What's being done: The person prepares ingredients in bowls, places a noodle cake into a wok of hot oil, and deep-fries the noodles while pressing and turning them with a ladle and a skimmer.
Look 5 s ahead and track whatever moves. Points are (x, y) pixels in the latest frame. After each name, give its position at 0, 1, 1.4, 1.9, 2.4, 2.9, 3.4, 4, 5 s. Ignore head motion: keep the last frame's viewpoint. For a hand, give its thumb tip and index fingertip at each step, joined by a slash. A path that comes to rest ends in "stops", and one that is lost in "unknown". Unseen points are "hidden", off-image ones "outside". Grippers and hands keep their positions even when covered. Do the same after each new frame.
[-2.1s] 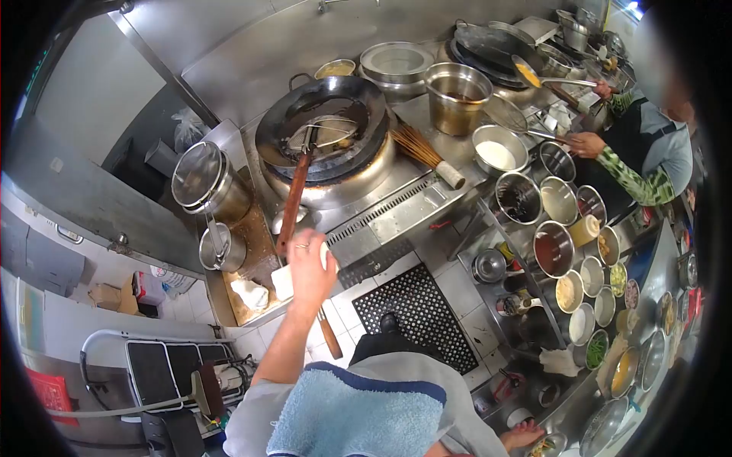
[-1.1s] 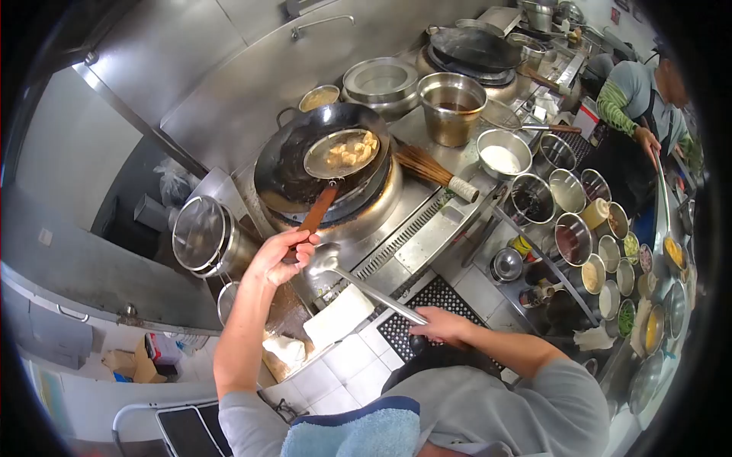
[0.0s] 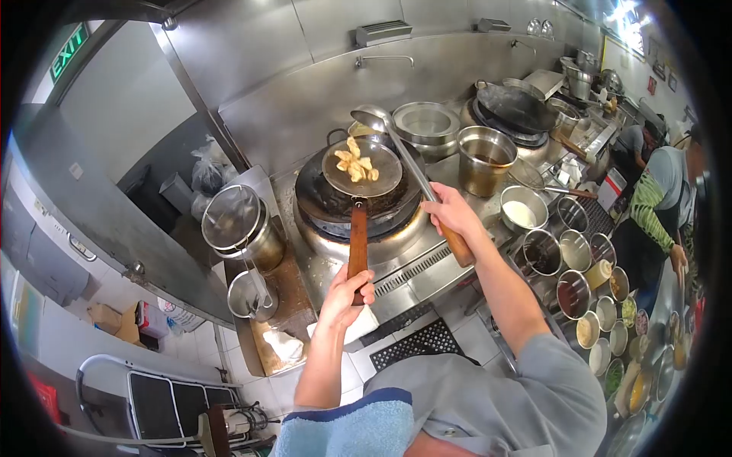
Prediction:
wire skimmer with wooden handle: (360, 185) (364, 199) (372, 200) (362, 213) (353, 203) (361, 194) (357, 200) (315, 168) hidden
long steel ladle with wooden grip: (408, 166) (507, 307) hidden hidden hidden (422, 385) (361, 324) (347, 330) (347, 330)
golden fried food pieces: (356, 163) (440, 172) (603, 400) outside stops
left hand: (366, 272)/(365, 265) (358, 272)/(357, 271) (373, 282)/(371, 269) (378, 275)/(377, 272) (362, 260)/(363, 260) (339, 264)/(342, 263) (346, 264)/(353, 266) (313, 262)/(313, 264) unknown
right hand: (423, 203)/(421, 199) (478, 290)/(464, 287) outside outside outside (418, 406)/(414, 398) (368, 358)/(368, 332) (380, 356)/(383, 330) unknown

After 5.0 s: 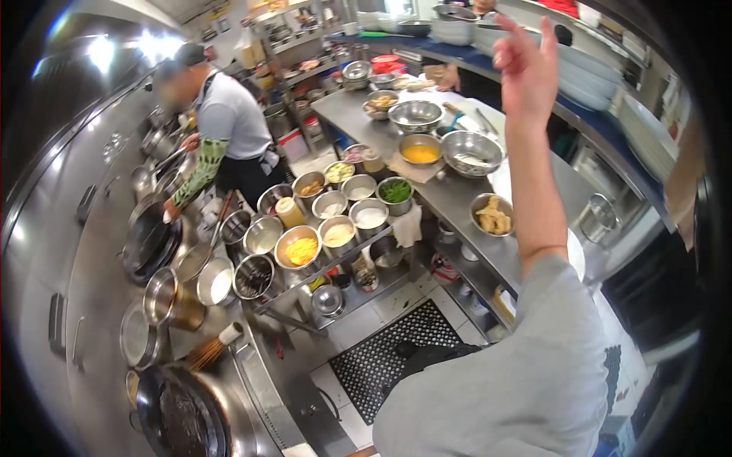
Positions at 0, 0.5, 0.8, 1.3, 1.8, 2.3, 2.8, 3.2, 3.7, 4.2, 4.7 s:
steel noodle bowl: (299, 248) (299, 248) (299, 248) (299, 248) (297, 247) (291, 248) (266, 219) (268, 217) (248, 209) (273, 218) (270, 215)
yellow noodle cake: (301, 251) (301, 251) (301, 251) (301, 251) (303, 252) (293, 256) (270, 225) (268, 224) (265, 224) (263, 224) (259, 220)

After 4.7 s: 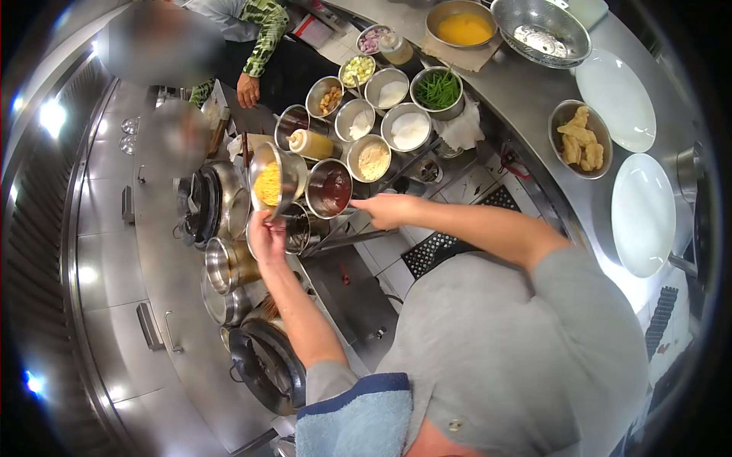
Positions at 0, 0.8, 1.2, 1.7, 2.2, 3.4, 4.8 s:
steel noodle bowl: (274, 179) (313, 194) (320, 192) (317, 195) (316, 192) (271, 303) (320, 382)
yellow noodle cake: (268, 184) (316, 198) (325, 194) (323, 197) (321, 193) (284, 293) (334, 378)
left hand: (267, 210)/(266, 206) (315, 217)/(310, 213) (320, 217)/(316, 218) (319, 219)/(315, 222) (316, 216)/(313, 219) (289, 322)/(289, 328) (334, 389)/(334, 391)
right hand: (384, 219)/(361, 200) (468, 209)/(459, 187) (587, 15)/(592, 2) unknown

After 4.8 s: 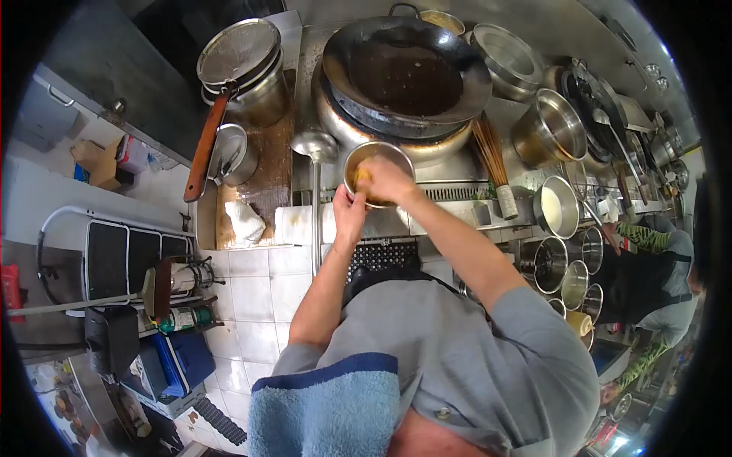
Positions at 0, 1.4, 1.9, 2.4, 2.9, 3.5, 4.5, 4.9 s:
steel noodle bowl: (379, 174) outside (312, 67) (494, 262) outside outside hidden hidden
yellow noodle cake: (365, 178) (414, 75) stops
left hand: (361, 193)/(358, 192) outside (290, 91)/(286, 90) (487, 305)/(495, 286) outside outside (428, 320)/(430, 313) (337, 261)/(332, 256)
right hand: (365, 178)/(365, 168) (426, 39)/(422, 35) (511, 286)/(513, 279) (469, 375)/(476, 369) (459, 447)/(468, 441) outside/(459, 456) (490, 402)/(492, 402) (485, 409)/(483, 412)

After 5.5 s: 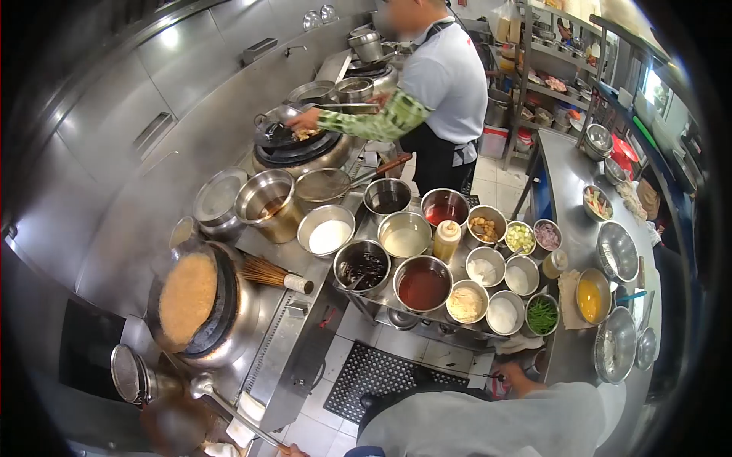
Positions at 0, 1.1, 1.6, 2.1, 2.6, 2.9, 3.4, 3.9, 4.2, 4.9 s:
wire skimmer with wooden handle: (129, 378) (129, 378) (129, 378) (129, 378) (131, 384) (128, 384) (108, 369) (145, 366) (182, 398) (213, 395)
long steel ladle with wooden grip: (240, 418) (191, 192) (218, 201) (220, 202) (233, 262) (208, 249) (203, 299) (195, 292) (198, 303) (190, 283)
left hand: (292, 437)/(293, 436) (176, 451)/(171, 448) (172, 454)/(169, 451) (165, 453)/(158, 455) (166, 443)/(164, 449) (149, 441)/(149, 440) (163, 424)/(160, 419) (212, 419)/(208, 419) (255, 442)/(252, 444) (242, 423)/(232, 420)
right hand: (494, 363)/(503, 365) (194, 236)/(194, 224) (211, 210)/(213, 212) (228, 227)/(230, 218) (243, 296)/(244, 279) (220, 292)/(222, 271) (227, 319)/(212, 302) (219, 316)/(207, 299) (215, 319)/(209, 308) (205, 304)/(199, 293)

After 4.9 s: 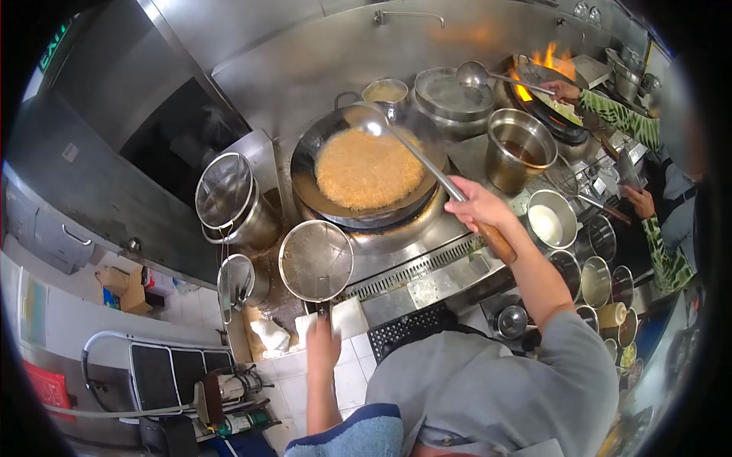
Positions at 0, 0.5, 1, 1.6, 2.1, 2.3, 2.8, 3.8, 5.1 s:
wire skimmer with wooden handle: (318, 279) (319, 278) (319, 278) (319, 278) (319, 278) (319, 278) (283, 272) (258, 193) (324, 137)
long steel ladle with wooden grip: (423, 162) (427, 174) (435, 181) (410, 163) (407, 197) (412, 199) (419, 182) (423, 201) (428, 179)
left hand: (338, 336)/(328, 325) (403, 213)/(393, 219) (398, 216)/(390, 215) (302, 346)/(300, 343) (315, 370)/(318, 372) (311, 364)/(327, 369) (339, 366)/(334, 361) (297, 322)/(292, 316) (300, 223)/(293, 211)
right hand: (445, 208)/(435, 185) (452, 226)/(443, 195) (471, 238)/(461, 202) (427, 198)/(418, 171) (453, 235)/(433, 200) (469, 258)/(455, 217) (450, 229)/(441, 198) (475, 237)/(454, 202) (467, 221)/(448, 182)

